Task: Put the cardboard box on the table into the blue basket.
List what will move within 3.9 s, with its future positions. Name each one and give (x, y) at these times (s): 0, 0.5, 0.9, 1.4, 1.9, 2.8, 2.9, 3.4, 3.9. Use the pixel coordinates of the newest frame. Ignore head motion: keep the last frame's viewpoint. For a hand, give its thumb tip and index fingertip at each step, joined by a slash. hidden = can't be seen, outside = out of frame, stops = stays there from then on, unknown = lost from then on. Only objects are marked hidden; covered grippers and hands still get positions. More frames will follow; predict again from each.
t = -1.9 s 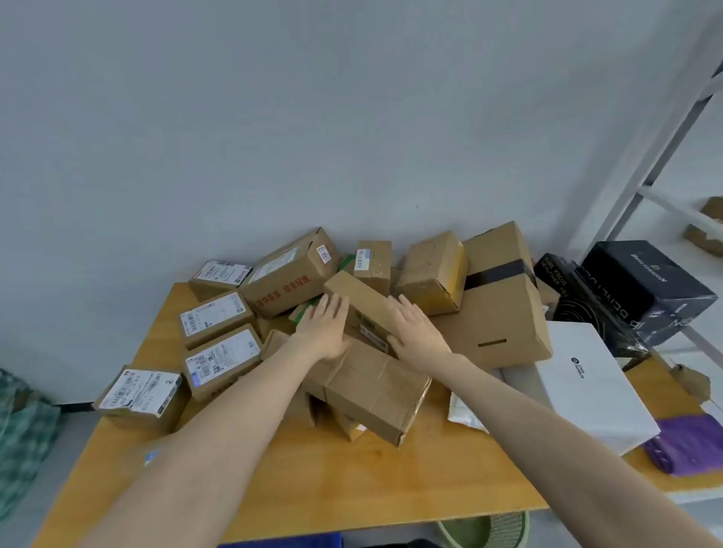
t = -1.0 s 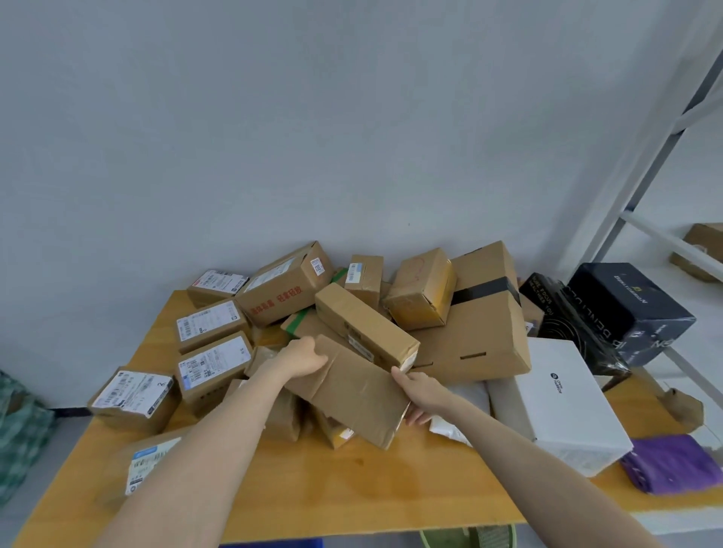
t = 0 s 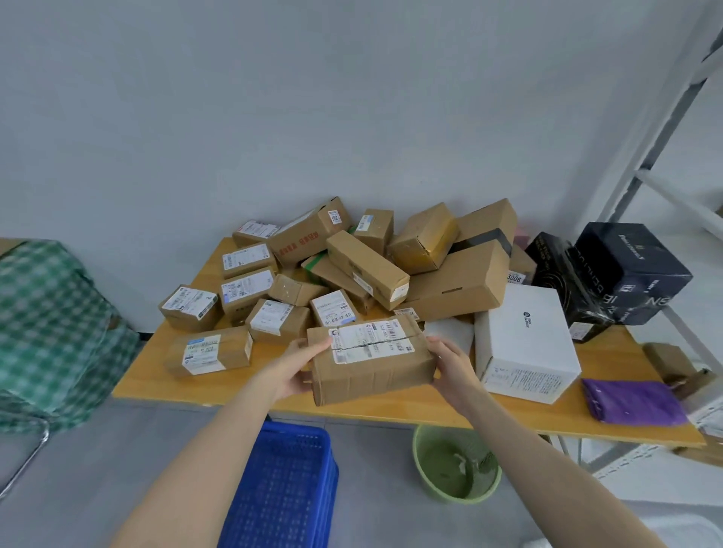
flat cardboard box with split white label: (371, 358) (343, 373) (260, 445) outside outside outside outside outside outside
left hand: (335, 345)/(321, 344) (319, 408)/(319, 397) (262, 444)/(265, 439) (167, 532)/(177, 530) outside outside outside outside outside
right hand: (424, 345)/(418, 343) (362, 357)/(386, 343) (266, 433)/(303, 386) outside outside outside outside outside outside

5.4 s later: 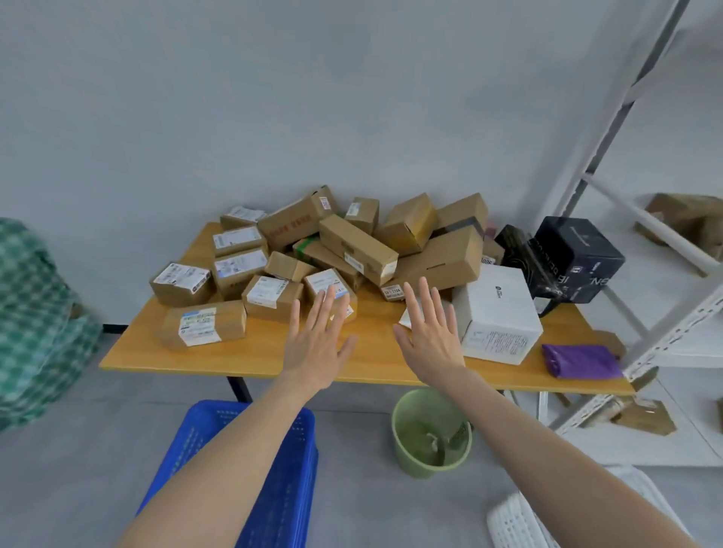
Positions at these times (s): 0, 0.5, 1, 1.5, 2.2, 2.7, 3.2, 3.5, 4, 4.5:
small yellow-taped cardboard box with blue-marked label: (331, 290) (331, 290) (331, 290) (331, 292) (337, 282) (327, 303) (357, 312) (385, 357) (349, 404) (230, 421)
left hand: (356, 327)/(342, 288) (303, 302)/(300, 268) (316, 301)/(314, 287) (324, 276)/(321, 278) (329, 274)/(317, 274) (315, 275)/(298, 294) (347, 315)/(329, 300) (375, 359)/(359, 348) (322, 393)/(337, 411) (208, 407)/(219, 380)
right hand: (395, 320)/(408, 280) (362, 302)/(362, 268) (352, 309)/(342, 289) (349, 297)/(341, 279) (348, 280)/(347, 274) (354, 292)/(344, 295) (370, 307)/(388, 317) (399, 347)/(421, 337) (359, 392)/(353, 391) (239, 429)/(252, 417)

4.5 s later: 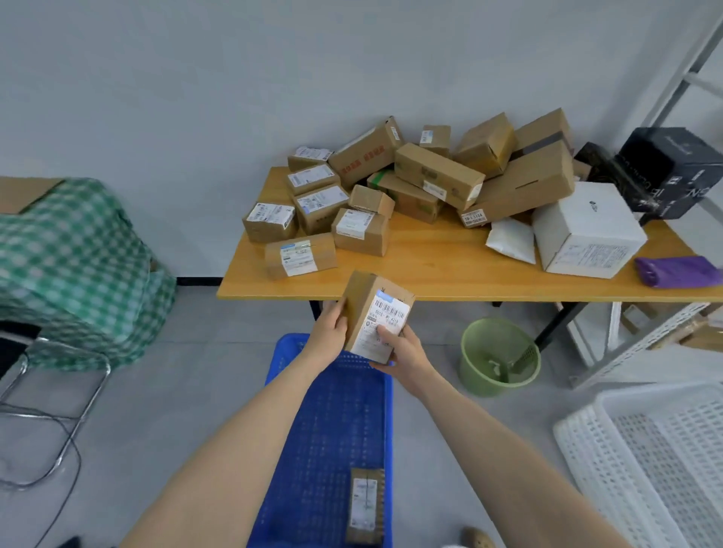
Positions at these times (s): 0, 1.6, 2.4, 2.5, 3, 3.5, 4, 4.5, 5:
small yellow-taped cardboard box with blue-marked label: (376, 316) (320, 494) (327, 515) (327, 515) (316, 502) (289, 495) hidden hidden hidden
left hand: (345, 310)/(346, 290) (314, 506)/(312, 498) (323, 535)/(314, 520) (322, 534)/(314, 520) (310, 500)/(310, 481) (310, 375)/(296, 346) (420, 258)/(403, 217) (476, 236)/(457, 199) (390, 220)/(381, 192)
right hand: (374, 329)/(378, 322) (320, 515)/(327, 505) (322, 532)/(333, 528) (322, 535)/(335, 530) (322, 508)/(333, 491) (337, 392)/(353, 361) (456, 283)/(476, 241) (553, 231)/(567, 188) (460, 220)/(453, 182)

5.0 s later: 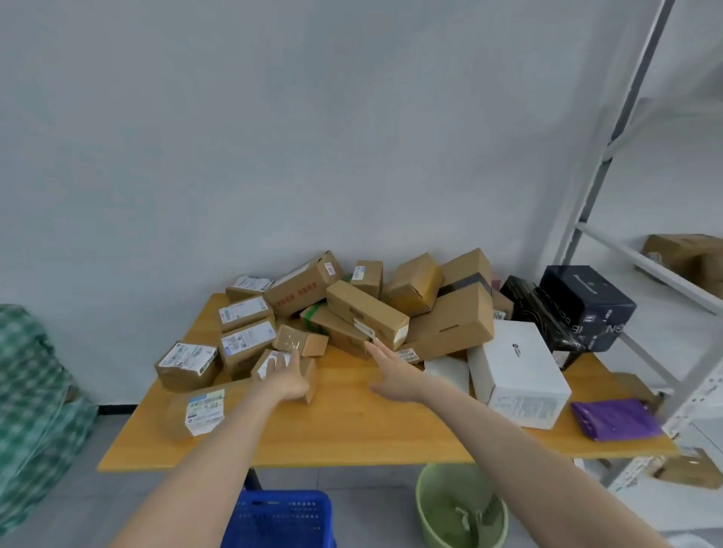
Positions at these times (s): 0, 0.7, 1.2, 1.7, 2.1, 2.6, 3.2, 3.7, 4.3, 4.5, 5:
small clear-taped cardboard box with large white label: (300, 341) (303, 341) (298, 351) (295, 322) (328, 323) (364, 324) (415, 406) (352, 431) (217, 506) (218, 511) (251, 486)
left hand: (298, 382)/(293, 346) (287, 336)/(285, 330) (294, 328)/(289, 337) (302, 318)/(286, 314) (315, 309)/(324, 305) (369, 316)/(368, 325) (431, 411)/(421, 410) (359, 449)/(352, 437) outside/(180, 516) outside/(176, 514) (213, 541)/(213, 491)
right hand: (368, 385)/(363, 340) (329, 331)/(318, 318) (324, 336)/(313, 327) (306, 294)/(310, 302) (317, 301)/(338, 317) (365, 319)/(375, 317) (427, 421)/(430, 408) (353, 461)/(365, 436) outside/(237, 495) outside/(237, 503) (231, 536)/(271, 484)

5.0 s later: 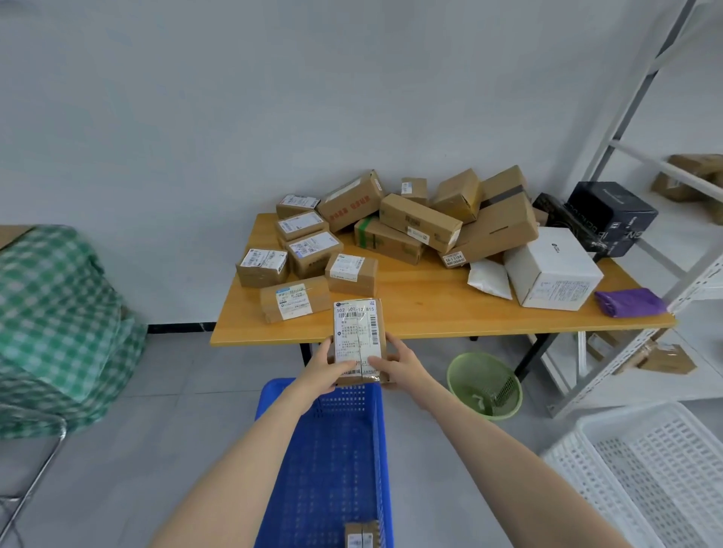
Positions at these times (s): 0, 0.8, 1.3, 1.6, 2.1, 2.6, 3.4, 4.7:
small clear-taped cardboard box with large white label: (359, 340) (286, 404) (286, 465) (270, 498) outside outside outside hidden
left hand: (355, 361)/(340, 336) (273, 417)/(263, 398) (268, 482)/(265, 460) (252, 514)/(253, 487) (286, 529)/(277, 537) (303, 533)/(283, 525) outside unknown
right hand: (367, 359)/(382, 332) (295, 422)/(303, 395) (294, 488)/(300, 467) (272, 525)/(280, 510) (308, 534)/(320, 529) (293, 533)/(303, 546) outside unknown

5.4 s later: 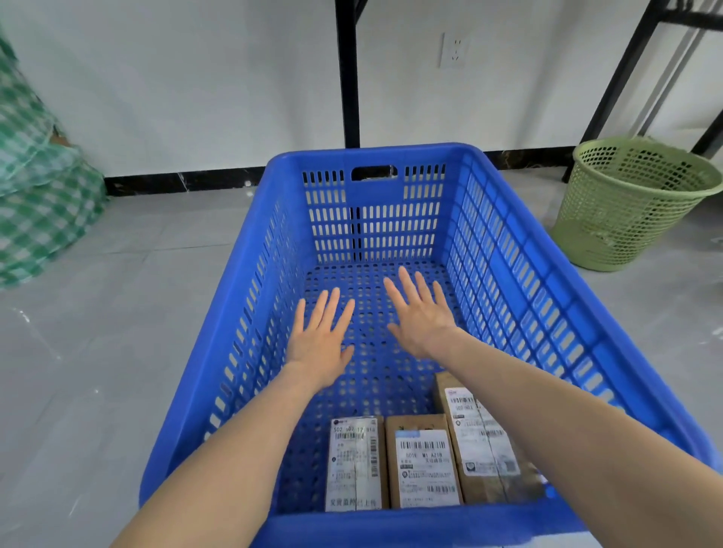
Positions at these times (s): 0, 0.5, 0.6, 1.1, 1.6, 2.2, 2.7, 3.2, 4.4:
left hand: (356, 339)/(351, 293) (345, 19)/outside outside unknown
right hand: (388, 318)/(387, 273) (516, 96)/outside outside unknown

